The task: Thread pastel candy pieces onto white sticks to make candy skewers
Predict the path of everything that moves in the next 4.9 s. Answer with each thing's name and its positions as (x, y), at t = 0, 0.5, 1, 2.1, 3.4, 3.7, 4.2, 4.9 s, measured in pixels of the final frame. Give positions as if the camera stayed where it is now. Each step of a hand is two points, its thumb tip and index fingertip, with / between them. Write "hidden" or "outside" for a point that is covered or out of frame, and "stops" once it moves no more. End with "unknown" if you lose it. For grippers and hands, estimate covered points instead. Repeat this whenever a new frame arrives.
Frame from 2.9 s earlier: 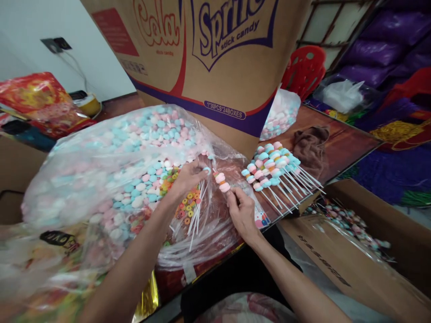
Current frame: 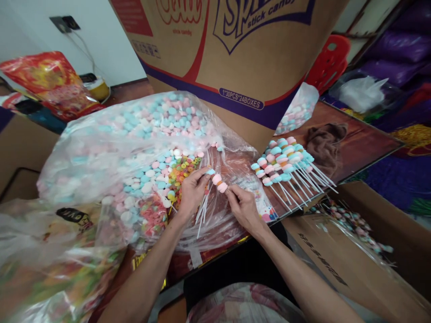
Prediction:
candy skewer with pink marshmallows: (220, 184) (222, 182) (270, 165) (305, 150) stops
blue and white marshmallow: (210, 171) (215, 173) (256, 152) (293, 140) stops
white skewer stick: hidden hidden hidden hidden (224, 180) (234, 184) (237, 184) (230, 186)
left hand: (211, 174)/(213, 169) (214, 175)/(216, 171) (218, 171)/(214, 165) (179, 170)/(183, 169) (214, 162)/(216, 167) (220, 176)/(222, 183) (227, 180)/(232, 181) (225, 173)/(223, 170)
right hand: (228, 191)/(227, 199) (229, 187)/(229, 197) (283, 174)/(274, 182) (206, 197)/(207, 188) (228, 189)/(227, 193) (239, 192)/(239, 199) (239, 190)/(237, 196) (234, 193)/(230, 198)

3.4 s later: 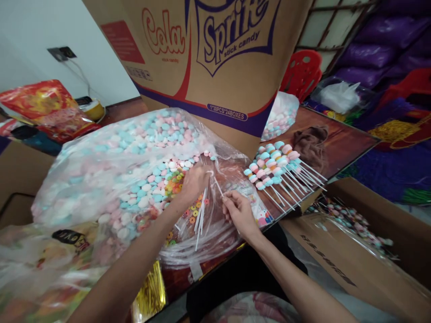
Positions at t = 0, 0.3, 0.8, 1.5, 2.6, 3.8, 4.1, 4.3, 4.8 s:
white skewer stick: (219, 188) (229, 191) (231, 191) (225, 194) (227, 195) (219, 197) (218, 198) (220, 200) (225, 190)
pink and white marshmallow: hidden (219, 186) (224, 189) (216, 181) (225, 193) (217, 194) (216, 196) (218, 198) (227, 192)
orange gummy ring: hidden hidden hidden hidden hidden (209, 185) (210, 188) (215, 194) (224, 188)
left hand: (209, 171)/(211, 176) (216, 185)/(218, 191) (222, 188)/(228, 189) (219, 182)/(218, 178) (209, 187)/(217, 181) (211, 183)/(209, 181) (212, 186)/(211, 182) (219, 190)/(215, 193) (204, 168)/(206, 173)
right hand: (223, 197)/(223, 201) (234, 199)/(235, 206) (234, 197)/(232, 203) (229, 200)/(226, 206) (229, 198)/(228, 206) (223, 202)/(218, 205) (222, 203)/(217, 207) (223, 203)/(220, 209) (229, 197)/(230, 208)

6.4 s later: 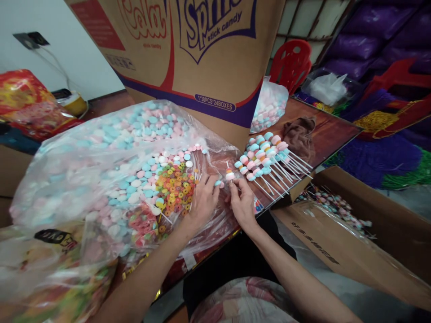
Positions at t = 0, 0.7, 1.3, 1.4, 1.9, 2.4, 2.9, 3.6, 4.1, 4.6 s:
white skewer stick: hidden (228, 176) (219, 184) (214, 187) (212, 189) (216, 189) (219, 188) (217, 185) (211, 185) (209, 187)
pink and white marshmallow: hidden (228, 177) (218, 183) (214, 187) (212, 189) (215, 188) (219, 187) (216, 184) (210, 184) (208, 186)
orange gummy ring: hidden (227, 172) (216, 178) (211, 182) (209, 184) (212, 184) (213, 183) (214, 181) (207, 180) (205, 182)
blue and pink marshmallow: (219, 183) (212, 177) (206, 172) (202, 172) (201, 172) (208, 177) (216, 182) (211, 177) (204, 176) (202, 179)
left hand: (217, 182)/(220, 180) (220, 182)/(225, 179) (211, 174)/(208, 168) (207, 173)/(203, 168) (205, 175)/(201, 168) (208, 180)/(210, 174) (212, 184)/(218, 179) (191, 176)/(194, 178) (193, 170)/(195, 171) (199, 174)/(199, 171)

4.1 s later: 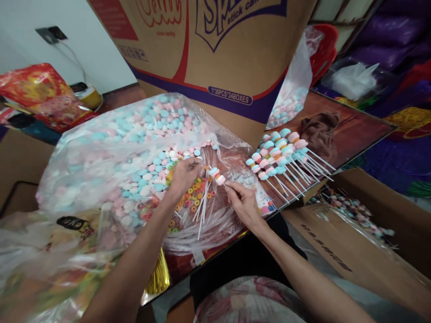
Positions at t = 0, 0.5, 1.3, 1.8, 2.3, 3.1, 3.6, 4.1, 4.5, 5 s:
white skewer stick: (221, 181) (219, 183) (218, 184) (222, 184) (223, 184) (224, 186) (224, 187) (218, 190) (215, 194) (222, 194)
pink and white marshmallow: (220, 180) (218, 182) (217, 184) (221, 183) (223, 184) (224, 186) (223, 187) (218, 190) (215, 194) (222, 193)
orange gummy ring: (218, 177) (215, 179) (214, 180) (218, 179) (220, 181) (221, 182) (221, 184) (214, 187) (210, 190) (218, 189)
blue and pink marshmallow: (214, 172) (212, 175) (210, 176) (214, 176) (216, 177) (217, 179) (217, 180) (209, 183) (205, 186) (214, 184)
left hand: (204, 166)/(205, 167) (210, 170)/(210, 167) (209, 166)/(208, 169) (212, 164)/(212, 167) unknown
right hand: (227, 188)/(221, 185) (225, 189)/(218, 188) (225, 190)/(224, 197) (228, 190)/(225, 196) (229, 189)/(227, 196) (228, 191)/(227, 200) (228, 191)/(226, 199) (223, 196)/(221, 200) (220, 201)/(219, 205) (226, 198)/(227, 204)

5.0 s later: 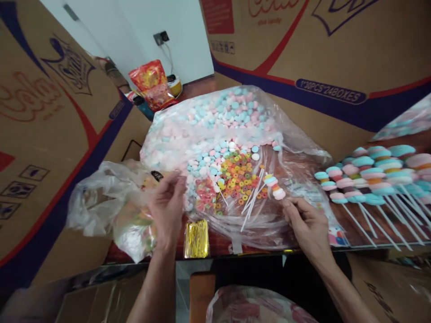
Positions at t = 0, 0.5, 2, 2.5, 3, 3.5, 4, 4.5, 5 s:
white skewer stick: (279, 195) (273, 195) (271, 193) (267, 195) (269, 193) (280, 193) (286, 190) stops
pink and white marshmallow: (279, 194) (273, 195) (271, 192) (267, 195) (269, 193) (280, 193) (286, 190) stops
orange gummy ring: (275, 188) (269, 190) (267, 187) (263, 189) (265, 187) (280, 190) (284, 184) (282, 185) (280, 184)
blue and pink marshmallow: (271, 182) (264, 184) (263, 181) (258, 184) (261, 183) (280, 186) (281, 179) (279, 179) (277, 179)
yellow gummy ring: hidden hidden hidden (253, 179) (259, 176) (268, 175) (278, 173) stops
left hand: (186, 178)/(183, 172) (184, 190)/(187, 186) (250, 188)/(255, 192) (250, 173)/(245, 172) (262, 173)/(255, 170) (286, 178)/(275, 176) (254, 152)/(256, 155) (252, 145)/(256, 143) (251, 151)/(258, 147)
right hand: (284, 201)/(281, 207) (278, 202)/(276, 208) (278, 199)/(275, 206) (274, 201)/(271, 207) (276, 200)/(273, 207) (283, 198)/(280, 207) (291, 194)/(289, 207) (290, 195)/(287, 206) (288, 195)/(285, 205)

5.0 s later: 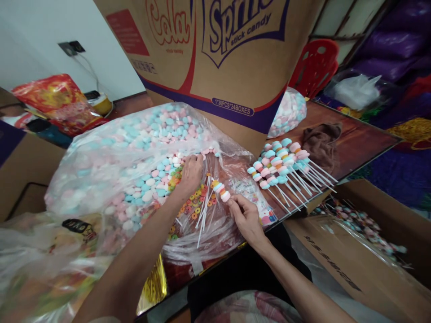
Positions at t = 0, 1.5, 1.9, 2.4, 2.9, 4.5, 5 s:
white skewer stick: (226, 196) (222, 200) (224, 200) (226, 200) (222, 197) hidden (302, 156)
pink and white marshmallow: (226, 196) (222, 200) (224, 199) (226, 199) (222, 197) hidden (303, 155)
white and blue marshmallow: hidden (206, 180) (215, 183) (220, 187) (210, 182) (211, 189) hidden
left hand: (196, 166)/(203, 160) (207, 180)/(209, 175) (212, 184)/(217, 178) (215, 192)/(221, 182) (203, 182)/(206, 176) (208, 190)/(211, 184) (203, 176)/(203, 174)

